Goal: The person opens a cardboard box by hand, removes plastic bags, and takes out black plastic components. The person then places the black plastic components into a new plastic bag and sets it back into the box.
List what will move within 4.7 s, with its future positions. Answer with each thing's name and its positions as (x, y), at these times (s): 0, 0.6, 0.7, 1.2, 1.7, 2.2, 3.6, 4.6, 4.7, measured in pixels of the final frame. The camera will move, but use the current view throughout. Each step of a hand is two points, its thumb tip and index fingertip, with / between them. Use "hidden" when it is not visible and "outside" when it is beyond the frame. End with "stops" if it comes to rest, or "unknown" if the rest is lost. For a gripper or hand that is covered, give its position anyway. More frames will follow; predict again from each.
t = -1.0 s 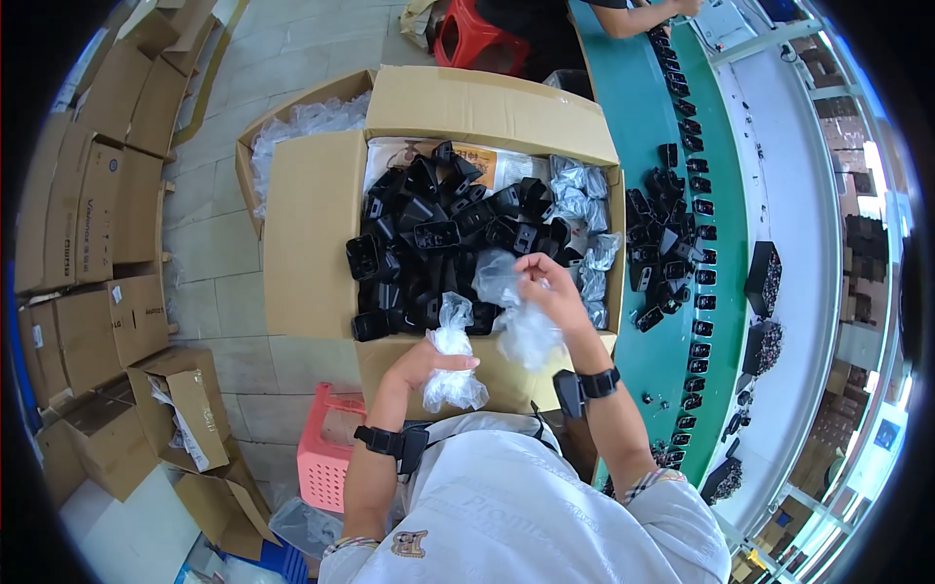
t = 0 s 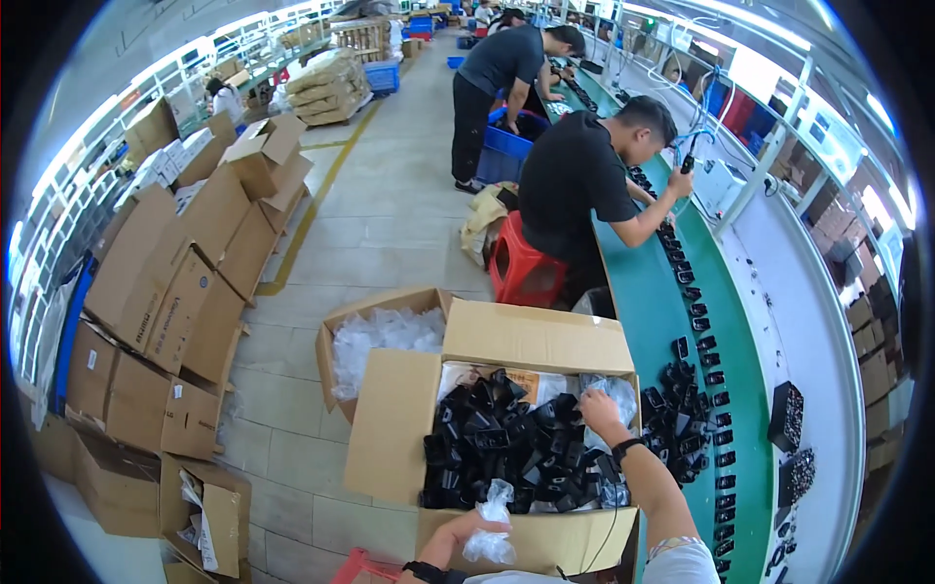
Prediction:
crumpled wad of clear plastic bags: (492, 526) (487, 521) (487, 519) (487, 518) (482, 518) (489, 517) (453, 487) (362, 425) (358, 430)
loose bunch of clear plastic bags: (598, 428) (601, 423) (600, 421) (582, 408) (595, 439) (589, 430) (469, 514) (363, 430) (358, 433)
left hand: (505, 529)/(505, 522) (501, 522)/(502, 518) (500, 520)/(501, 517) (488, 521)/(491, 514) (494, 518)/(496, 515) (503, 515)/(502, 511) (462, 494)/(470, 473) (380, 440)/(393, 437) (385, 427)/(397, 421)
right hand: (577, 409)/(581, 406) (601, 396)/(601, 383) (596, 394)/(593, 383) (575, 387)/(577, 387) (599, 401)/(605, 401) (599, 410)/(601, 412) (470, 458)/(452, 460) (322, 427)/(326, 411) (306, 416)/(312, 408)

